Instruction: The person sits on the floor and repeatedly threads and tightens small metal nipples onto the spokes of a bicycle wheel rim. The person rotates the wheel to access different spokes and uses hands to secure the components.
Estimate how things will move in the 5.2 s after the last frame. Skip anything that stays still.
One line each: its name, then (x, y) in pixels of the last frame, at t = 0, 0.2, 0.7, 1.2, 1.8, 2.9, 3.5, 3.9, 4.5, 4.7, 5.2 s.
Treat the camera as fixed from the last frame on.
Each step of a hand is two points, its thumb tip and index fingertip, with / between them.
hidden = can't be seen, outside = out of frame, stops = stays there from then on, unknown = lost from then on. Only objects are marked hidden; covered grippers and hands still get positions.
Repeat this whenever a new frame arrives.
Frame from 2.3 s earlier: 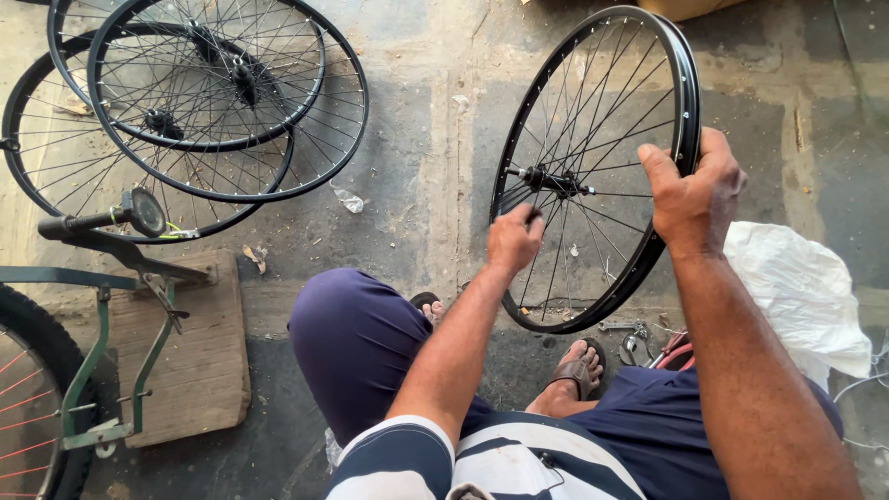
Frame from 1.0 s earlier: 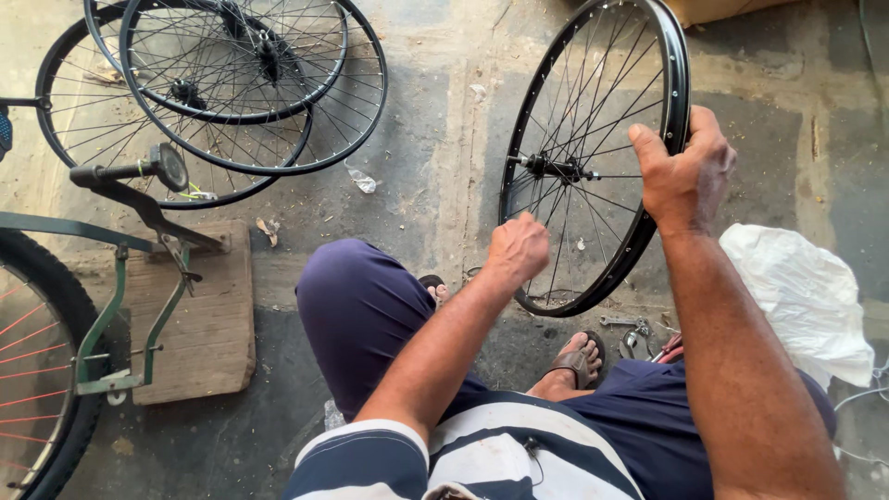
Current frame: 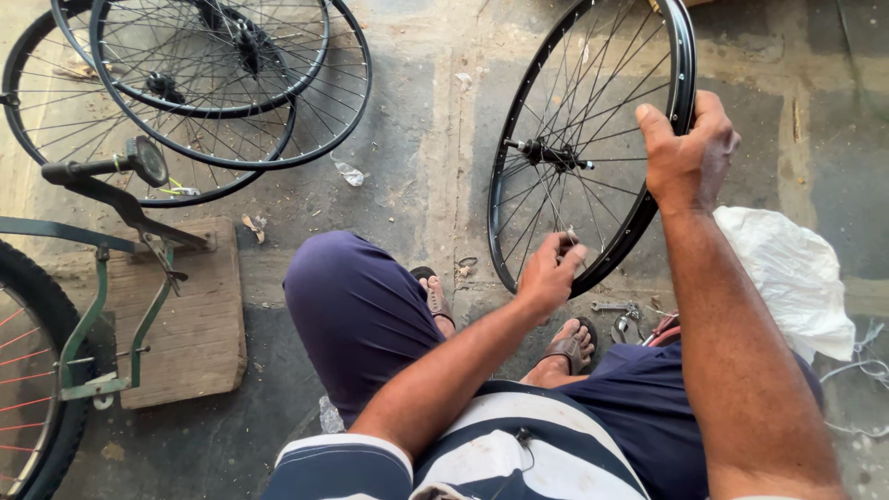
black spoked bicycle wheel: (581, 147) (578, 146) (572, 153) (559, 147) (566, 147) (554, 153) (533, 134) (521, 133) (516, 142) (516, 143) (500, 138)
left hand: (581, 251)/(576, 243) (582, 257)/(583, 250) (598, 225)/(596, 212) (593, 215)/(589, 205) (595, 216)/(593, 206) (568, 222)/(567, 206) (491, 209)/(492, 205) (483, 221)/(487, 199) (478, 230)/(489, 204) (487, 234)/(490, 207) (480, 231)/(479, 201)
right hand: (642, 108)/(669, 119) (677, 95)/(670, 126) (625, 304)/(624, 296) (633, 295)/(631, 291) (628, 248)/(627, 239) (750, 307)/(773, 299) (592, 364)/(602, 359) (582, 317)/(590, 313) (639, 313)/(648, 310) (617, 319)/(623, 311) (591, 325)/(595, 320)

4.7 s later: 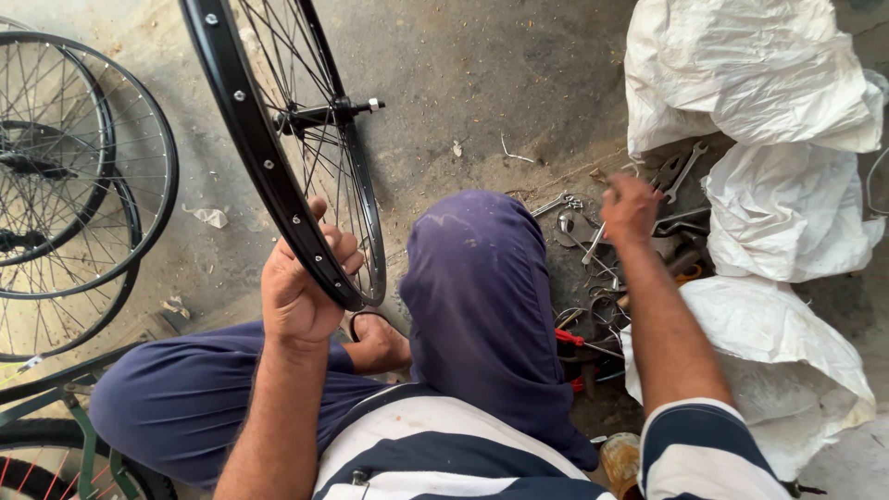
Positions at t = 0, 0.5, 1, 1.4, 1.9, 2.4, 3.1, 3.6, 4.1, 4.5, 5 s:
black spoked bicycle wheel: (289, 122) (268, 128) (269, 127) (270, 129) (268, 129) (269, 131) (270, 131) (283, 129) (274, 130) stops
left hand: (306, 253)/(323, 199) (300, 251)/(307, 202) (296, 244)/(303, 195) (298, 245)/(302, 196) (296, 245)/(300, 194) (299, 241)/(304, 192) (300, 242)/(306, 191) (310, 238)/(316, 187) (306, 237)/(310, 186) stops
right hand: (605, 184)/(609, 172) (578, 205)/(582, 196) (630, 197)/(630, 181) (589, 208)/(597, 205) (587, 198)/(589, 193) (606, 187)/(606, 177) (587, 202)/(592, 201) (605, 178)/(605, 172) (574, 197)/(584, 196) (585, 186)/(586, 186) (573, 192)/(579, 191)

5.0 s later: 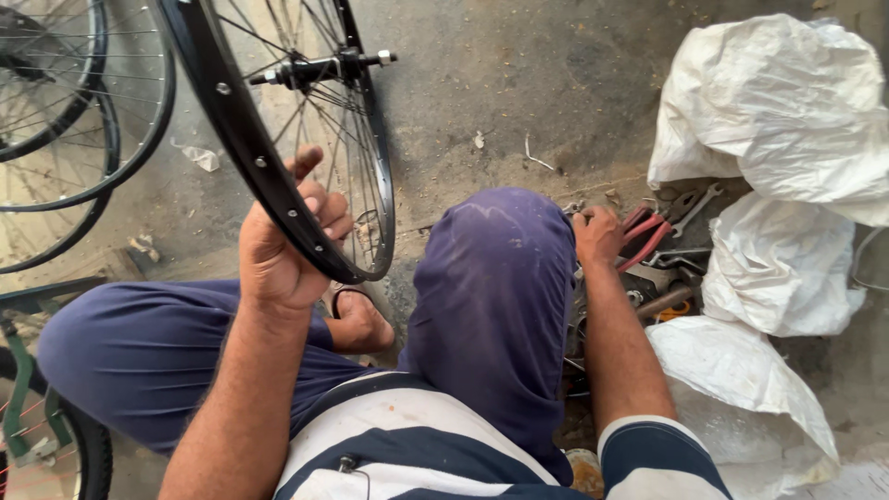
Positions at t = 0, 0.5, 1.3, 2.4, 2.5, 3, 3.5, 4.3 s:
black spoked bicycle wheel: (292, 81) (288, 83) (287, 76) (421, 78) (433, 102) (427, 108) (435, 105) (420, 105)
left hand: (307, 206)/(318, 152) (306, 207)/(317, 152) (300, 210)/(312, 157) (467, 167)/(463, 149) (492, 163)/(494, 144) (510, 137)/(514, 112) (513, 99)/(533, 86) (482, 96)/(503, 84)
right hand: (575, 206)/(581, 206) (586, 203)/(591, 195) (570, 201)/(575, 199) (767, 147)/(740, 169) (638, 106)/(635, 112) (466, 4)/(515, 29) (458, 2)/(500, 19) (420, 5)/(471, 14)

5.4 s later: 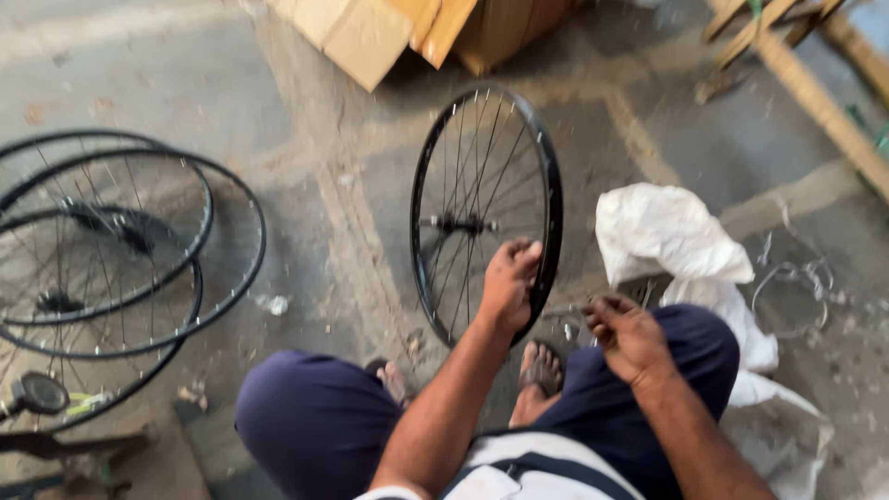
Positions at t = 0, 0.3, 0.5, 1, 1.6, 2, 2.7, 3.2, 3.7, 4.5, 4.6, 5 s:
left hand: (535, 246)/(534, 240) (535, 247)/(530, 244) (530, 245)/(527, 241) (528, 244)/(527, 240) (535, 242)/(530, 238) (542, 244)/(535, 237) (540, 242)/(535, 229) (545, 237)/(537, 225) (532, 240)/(522, 230) (538, 245)/(528, 231) (536, 242)/(529, 229) (486, 226)/(485, 234)
right hand: (597, 302)/(592, 298) (592, 310)/(584, 298) (597, 301)/(584, 291) (591, 287)/(585, 283) (555, 259)/(556, 250) (552, 256)/(555, 248) (531, 168)/(551, 177) (531, 170)/(550, 179) (516, 169)/(531, 176) (517, 168)/(540, 178) (522, 167)/(537, 172) (513, 167)/(529, 172)

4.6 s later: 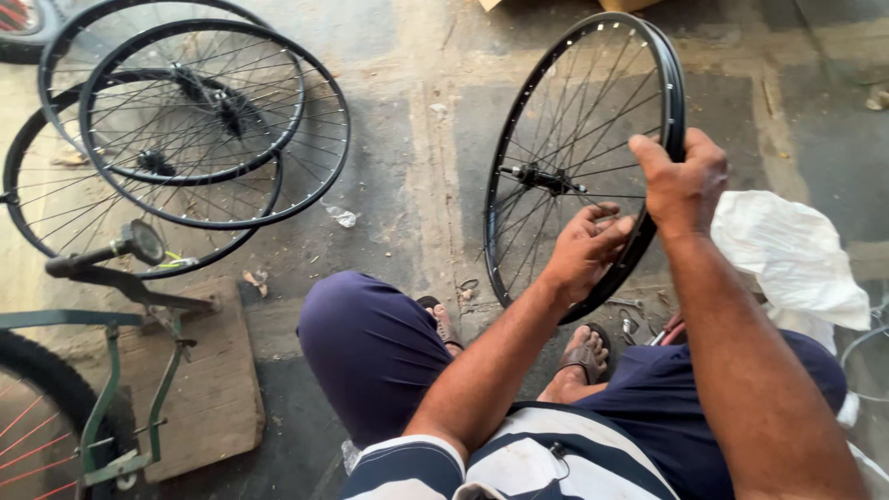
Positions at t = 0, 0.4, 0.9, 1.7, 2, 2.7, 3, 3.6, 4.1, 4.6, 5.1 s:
black spoked bicycle wheel: (571, 172) (569, 169) (551, 169) (570, 161) (572, 159) (562, 159) stops
left hand: (622, 225)/(615, 209) (570, 194)/(565, 202) (513, 203)/(505, 197) (551, 235)/(531, 245) (585, 241)/(567, 222) (611, 212)/(608, 208) (611, 216)/(605, 213) (607, 212)/(600, 208) stops
right hand: (639, 139)/(653, 149) (630, 136)/(644, 147) (586, 146)/(605, 151) (635, 115)/(651, 129) (645, 107)/(664, 129) (639, 212)/(629, 200) (652, 280)/(645, 280) (662, 266)/(668, 263) (653, 254)/(654, 252) (629, 230)/(632, 219) (626, 225)/(647, 214)

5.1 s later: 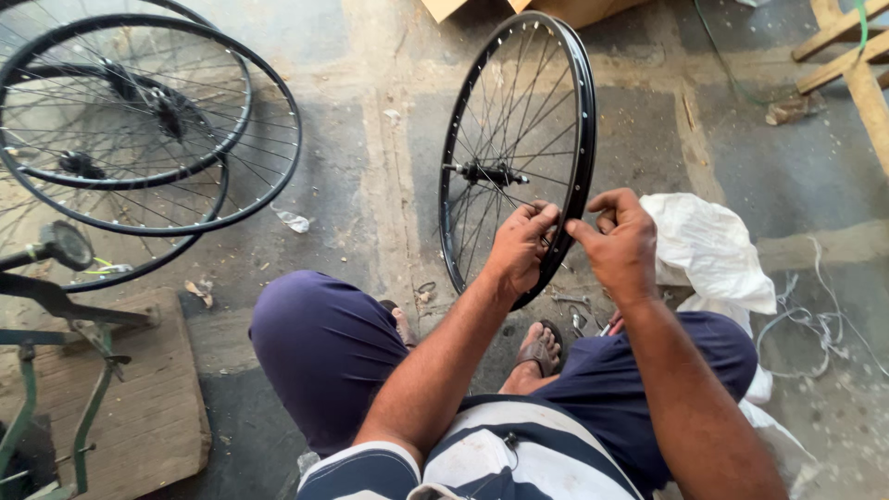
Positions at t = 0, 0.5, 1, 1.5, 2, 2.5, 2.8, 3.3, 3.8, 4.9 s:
black spoked bicycle wheel: (510, 167) (501, 168) (503, 168) (509, 166) (513, 169) (511, 171) (507, 170) (497, 175) (493, 174) (504, 165)
left hand: (552, 208)/(550, 206) (541, 210)/(534, 197) (543, 213)/(537, 200) (549, 210)/(543, 199) (540, 206)/(529, 208) (560, 231)/(560, 230) (555, 228)/(551, 233) (539, 228)/(539, 227) (529, 211)/(532, 211) (539, 227)/(537, 219)
right hand: (572, 225)/(590, 214) (570, 170)/(581, 172) (547, 148)/(563, 163) (551, 149)/(568, 167) (559, 153)/(575, 169) (555, 162)/(571, 175) (548, 162)/(563, 175) (533, 163)/(546, 175) (525, 158)/(535, 166) (586, 285)/(581, 275)

